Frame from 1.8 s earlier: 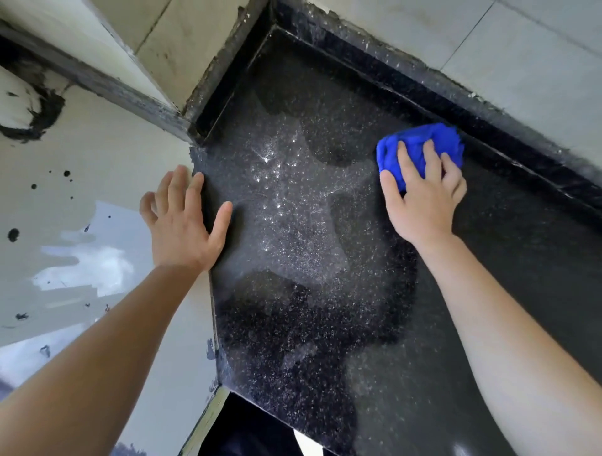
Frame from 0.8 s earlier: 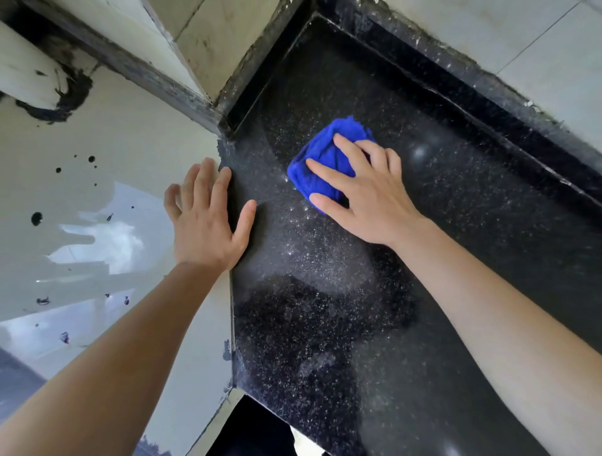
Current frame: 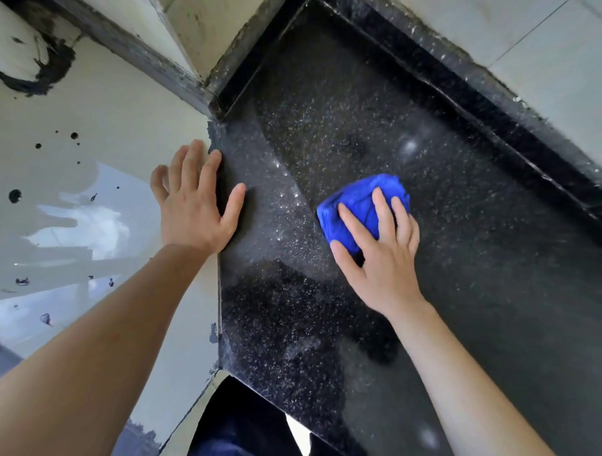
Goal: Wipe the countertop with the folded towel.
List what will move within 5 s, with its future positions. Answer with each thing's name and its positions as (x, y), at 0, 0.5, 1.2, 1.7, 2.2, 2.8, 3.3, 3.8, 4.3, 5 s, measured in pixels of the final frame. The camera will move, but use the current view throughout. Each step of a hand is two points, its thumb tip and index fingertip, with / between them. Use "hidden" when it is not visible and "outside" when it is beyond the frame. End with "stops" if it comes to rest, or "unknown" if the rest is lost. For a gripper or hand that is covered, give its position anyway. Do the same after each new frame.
folded blue towel: (363, 211) (324, 111) (367, 255) (343, 268) (294, 162) (261, 182) (255, 206) (248, 134) (265, 320) (284, 355)
left hand: (237, 182)/(213, 152) (238, 183)/(213, 153) (239, 184)/(213, 154) (238, 184)/(213, 153) (233, 183)/(213, 153) (190, 209)/(176, 174) (187, 209)/(177, 174) stops
right hand: (337, 243)/(343, 211) (298, 142)/(302, 115) (341, 286)/(343, 253) (327, 303)/(329, 274) (268, 195)/(270, 165) (242, 216)/(242, 184) (239, 245)/(244, 224) (226, 167)/(238, 146) (250, 356)/(258, 337) (277, 399)/(268, 364)

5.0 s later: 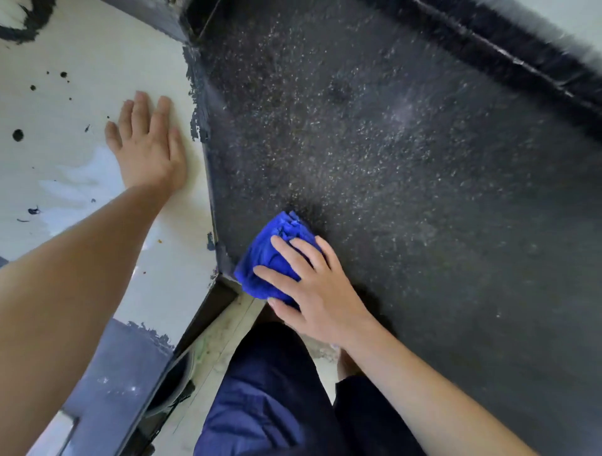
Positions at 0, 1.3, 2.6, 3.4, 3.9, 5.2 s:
folded blue towel: (278, 257) (551, 162) (214, 102) (108, 100) (131, 212) (27, 170)
left hand: (171, 130)/(160, 100) (326, 158)/(310, 128) (85, 252)/(65, 233) (69, 277)/(40, 259) stops
right hand: (276, 294)/(265, 266) (513, 156)/(536, 135) (193, 132)/(199, 99) (97, 137)/(98, 107) (131, 254)/(119, 227) (34, 206)/(22, 187)

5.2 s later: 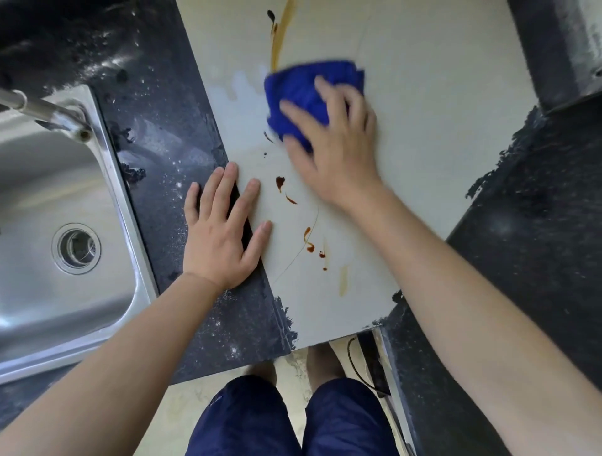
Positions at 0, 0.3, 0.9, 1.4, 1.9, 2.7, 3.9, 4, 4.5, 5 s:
folded blue towel: (314, 101) (413, 49) (319, 32) (237, 29) (334, 180) (324, 217) (316, 256) (314, 300) (400, 216) (398, 35)
left hand: (264, 218)/(251, 179) (265, 219)/(251, 180) (266, 218)/(252, 179) (264, 217)/(251, 180) (257, 214)/(240, 175) (247, 211)/(230, 173) (240, 213)/(229, 174) (240, 213)/(229, 174) (242, 213)/(231, 176) (221, 196)/(220, 170)
right hand: (291, 136)/(290, 107) (381, 73)/(388, 38) (312, 62)/(305, 32) (223, 64)/(214, 36) (312, 210)/(308, 181) (300, 251)/(298, 217) (282, 279)/(293, 247) (287, 330)/(297, 296) (365, 229)/(388, 195) (359, 49)/(382, 16)

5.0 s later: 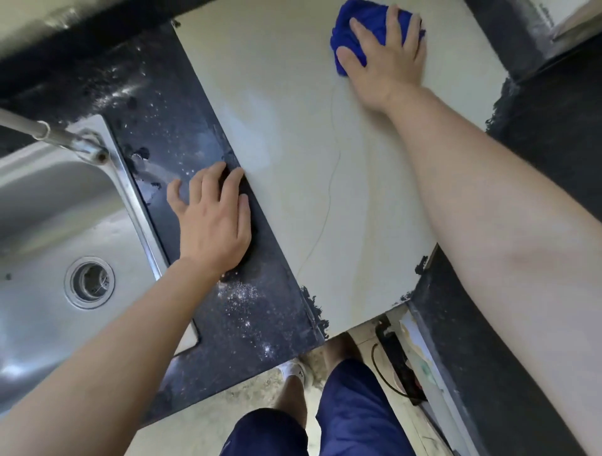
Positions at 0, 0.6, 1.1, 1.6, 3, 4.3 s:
folded blue towel: (376, 34) (314, 161) outside (261, 16) (341, 182) (303, 294)
left hand: (236, 195)/(231, 173) (212, 141)/(190, 117) (209, 141)/(188, 120) (208, 143)/(185, 120) (216, 142)/(185, 117) (192, 221)/(158, 194)
right hand: (344, 49)/(358, 22) (303, 198)/(297, 166) (256, 9)/outside (239, 35)/(239, 13) (353, 216)/(329, 194) (285, 333)/(282, 292)

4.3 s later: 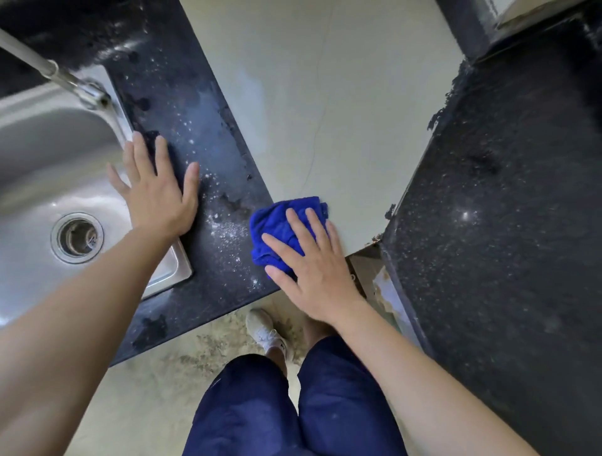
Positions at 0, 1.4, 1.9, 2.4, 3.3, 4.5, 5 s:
folded blue towel: (289, 233) (214, 4) outside (197, 66) (169, 20) (125, 50) (205, 178)
left hand: (190, 165)/(158, 141) (182, 108)/(143, 89) (185, 112)/(145, 90) (159, 119)/(147, 110) (159, 165)/(134, 143) (161, 169)/(133, 142) (152, 234)/(137, 223)
right hand: (272, 266)/(270, 233) (195, 31)/(194, 9) outside (185, 95)/(183, 71) (150, 48)/(157, 22) (110, 71)/(105, 49) (197, 212)/(193, 185)

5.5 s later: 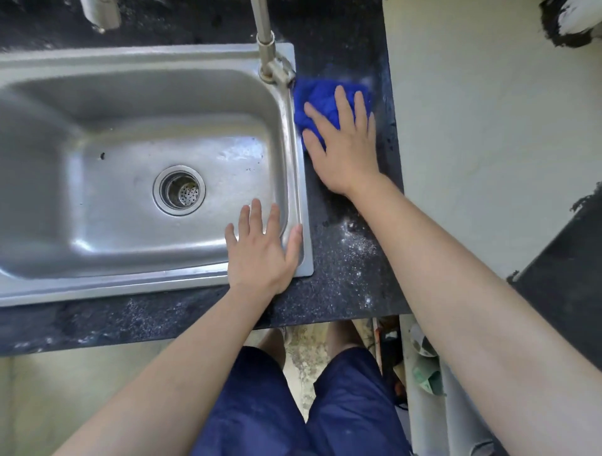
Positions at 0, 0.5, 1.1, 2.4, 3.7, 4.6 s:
folded blue towel: (332, 110) (347, 152) (349, 233) (347, 231) (342, 303) (234, 310)
left hand: (293, 227)/(272, 205) (298, 227)/(276, 207) (300, 230)/(274, 212) (288, 324)/(270, 284) (225, 368)/(202, 326) (79, 359)/(60, 318)
right hand: (308, 134)/(312, 109) (328, 175)/(330, 146) (335, 263)/(332, 230) (321, 252)/(325, 221) (318, 327)/(323, 290) (211, 335)/(226, 300)

